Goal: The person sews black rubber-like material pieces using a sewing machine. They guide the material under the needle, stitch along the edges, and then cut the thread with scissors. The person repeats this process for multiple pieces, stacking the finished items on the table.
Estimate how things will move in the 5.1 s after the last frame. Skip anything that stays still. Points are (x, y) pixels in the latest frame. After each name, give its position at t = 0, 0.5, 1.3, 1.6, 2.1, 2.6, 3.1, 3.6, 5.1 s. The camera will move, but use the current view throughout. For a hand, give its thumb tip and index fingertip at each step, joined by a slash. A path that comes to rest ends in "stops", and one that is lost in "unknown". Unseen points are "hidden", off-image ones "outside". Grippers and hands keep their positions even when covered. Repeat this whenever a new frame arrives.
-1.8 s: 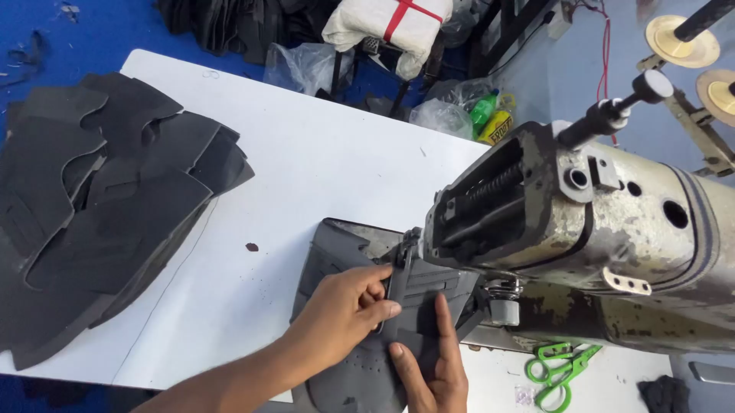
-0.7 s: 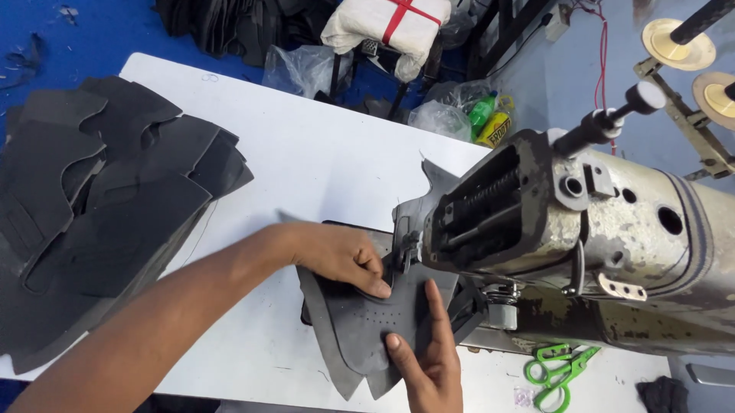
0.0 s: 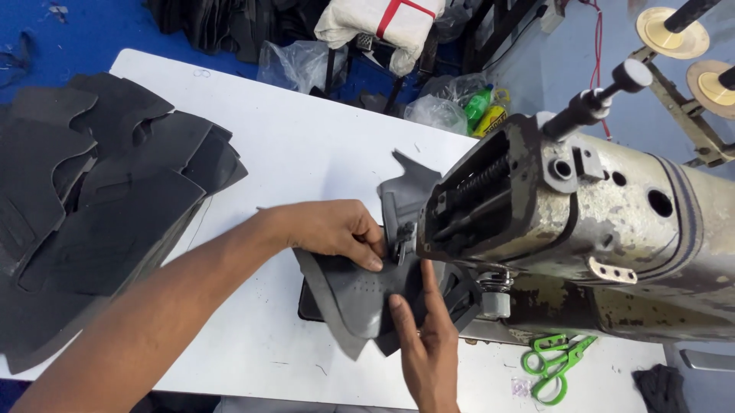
black rubber-like shoe upper: (385, 262) (369, 260) (365, 257) (367, 259) (371, 270) (376, 267) (379, 248) (380, 223) (363, 227)
left hand: (376, 271)/(378, 271) (395, 280)/(376, 285) (390, 276)/(360, 281) (390, 271)/(364, 275) (394, 282)/(376, 300) (383, 317)/(387, 273) (388, 285)/(386, 275) (392, 253)/(401, 231) (344, 344)/(348, 336)
right hand: (395, 300)/(425, 260) (437, 266)/(439, 258) (400, 313)/(423, 277) (407, 298)/(425, 264) (399, 364)/(422, 320) (428, 334)/(441, 298) (437, 290)/(444, 264) (449, 263)/(443, 247) (480, 298)/(485, 278)

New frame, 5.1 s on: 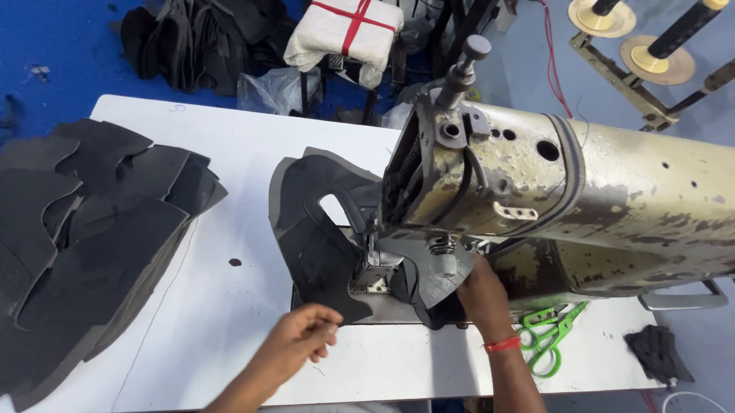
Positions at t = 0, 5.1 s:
black rubber-like shoe upper: (345, 224) (341, 194)
black rubber-like shoe upper: (67, 257) (373, 321)
left hand: (333, 331)/(338, 324) (329, 321)/(339, 293)
right hand: (461, 275)/(464, 256) (448, 348)/(456, 321)

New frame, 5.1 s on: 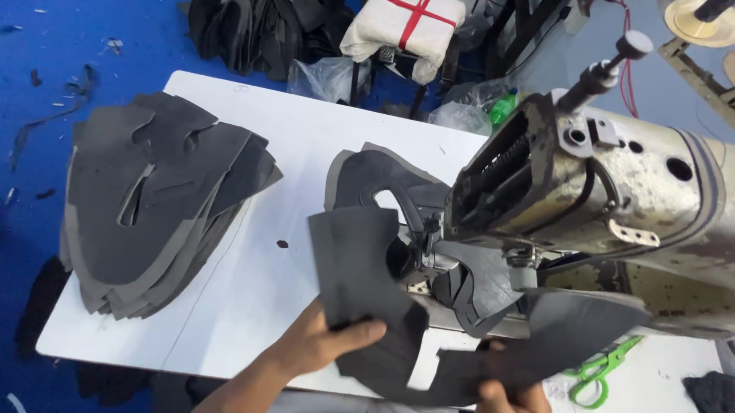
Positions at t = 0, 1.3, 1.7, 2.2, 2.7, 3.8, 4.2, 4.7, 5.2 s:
black rubber-like shoe upper: (388, 189) (388, 189) (388, 189) (388, 189) (388, 189) (388, 189) (388, 189) (388, 189) (332, 203)
black rubber-like shoe upper: (419, 333) (412, 308) (411, 305) (413, 308) (414, 306) (408, 285) stops
left hand: (381, 331)/(389, 300) (389, 329)/(398, 323) (400, 345)/(402, 326) (403, 342)/(402, 326) (402, 333)/(404, 316) (399, 327)/(403, 309) (406, 316)/(408, 306) (410, 319)/(412, 303) (407, 313)/(407, 297)
right hand: (492, 371)/(502, 343) (421, 358)/(415, 331) (455, 347)/(457, 323) (440, 363)/(459, 350) (452, 345)/(473, 337) (413, 294)/(414, 274) (415, 280)/(415, 268) (443, 279)/(447, 279) (370, 173)/(384, 187)

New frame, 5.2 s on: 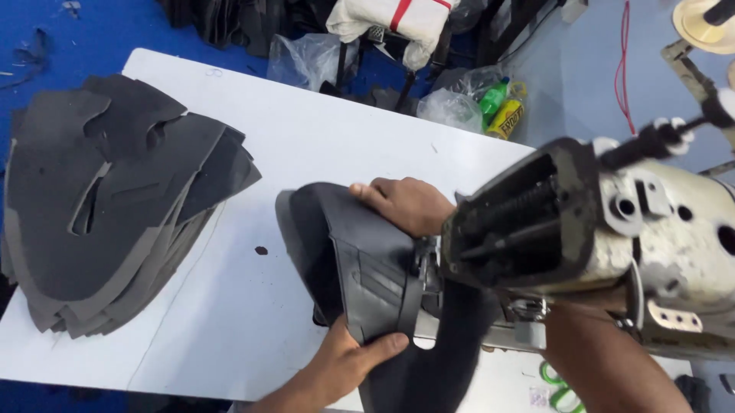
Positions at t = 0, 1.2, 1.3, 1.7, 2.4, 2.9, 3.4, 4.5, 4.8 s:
black rubber-like shoe upper: (322, 218) (403, 154) stops
black rubber-like shoe upper: (402, 312) (402, 313) (402, 308) (406, 291) (410, 272) (419, 264) (416, 272) (422, 299) (412, 294)
left hand: (401, 342)/(401, 320) (401, 330)/(405, 306) (403, 323)/(406, 301) (409, 300)/(411, 285) (406, 286)/(383, 241) (422, 249)/(438, 233) (396, 234)/(404, 234) (410, 294)/(400, 269) (414, 264)/(406, 241)
right hand: (363, 185)/(377, 198) (440, 324)/(414, 289) (442, 322)/(414, 288) (423, 314)/(430, 294) (430, 306)/(436, 286) (431, 296)/(442, 285) (427, 309)/(442, 269) (434, 313)/(433, 289) (433, 317)/(435, 287)

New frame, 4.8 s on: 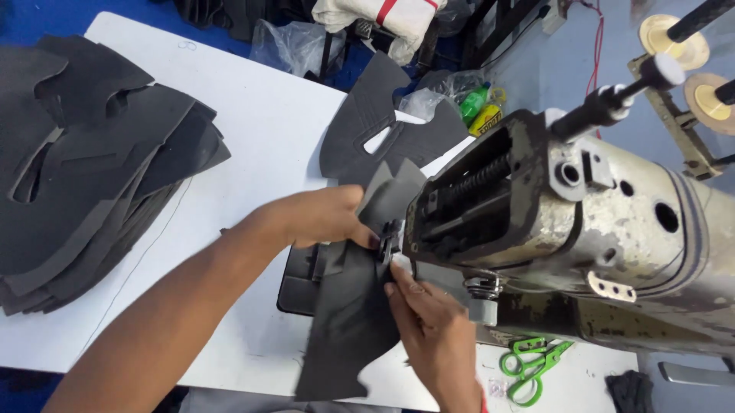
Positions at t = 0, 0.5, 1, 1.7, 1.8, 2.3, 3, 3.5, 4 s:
black rubber-like shoe upper: (373, 270) (370, 280) (362, 281) (366, 261) (366, 258) (378, 241) (362, 250) (351, 302) (343, 300)
left hand: (378, 240)/(373, 219) (378, 279)/(379, 222) (375, 274)/(374, 214) (360, 256)/(374, 222) (360, 249)/(374, 218) (373, 217)/(381, 188) (343, 238)/(349, 228) (384, 269)/(364, 263) (382, 266)/(361, 264)
right hand: (392, 291)/(397, 263) (383, 297)/(388, 270) (384, 300)/(386, 277) (373, 294)/(386, 271) (375, 291)/(387, 270) (381, 288)/(391, 264) (399, 312)/(403, 281) (379, 345)/(424, 288) (338, 343)/(394, 296)

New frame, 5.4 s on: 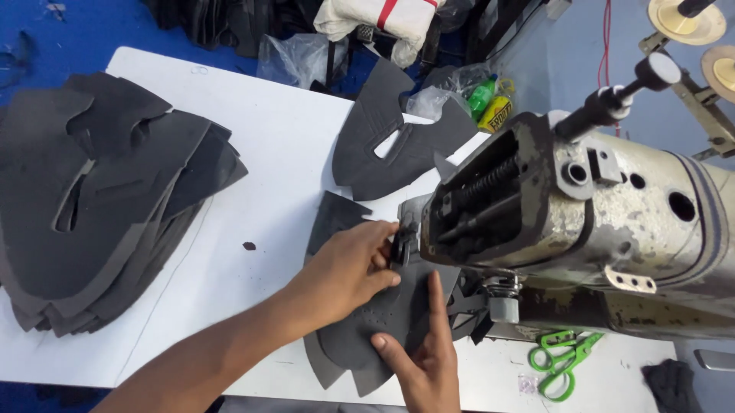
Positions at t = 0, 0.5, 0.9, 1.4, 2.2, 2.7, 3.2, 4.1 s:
black rubber-like shoe upper: (385, 289) (380, 283) (382, 269) (383, 259) (356, 250) (359, 265) (359, 268) (370, 259)
left hand: (393, 274)/(391, 230) (376, 295)/(370, 295) (376, 278)/(377, 274) (385, 280)/(380, 274) (400, 271)/(378, 267) (388, 273)/(359, 281) (391, 275)/(370, 288) (378, 297)/(385, 252)
right hand: (383, 333)/(433, 273) (386, 335)/(427, 280) (385, 314)/(426, 268) (414, 284)/(422, 260) (458, 259)/(456, 240) (396, 310)/(424, 273) (409, 319)/(428, 282) (422, 309)/(433, 274)

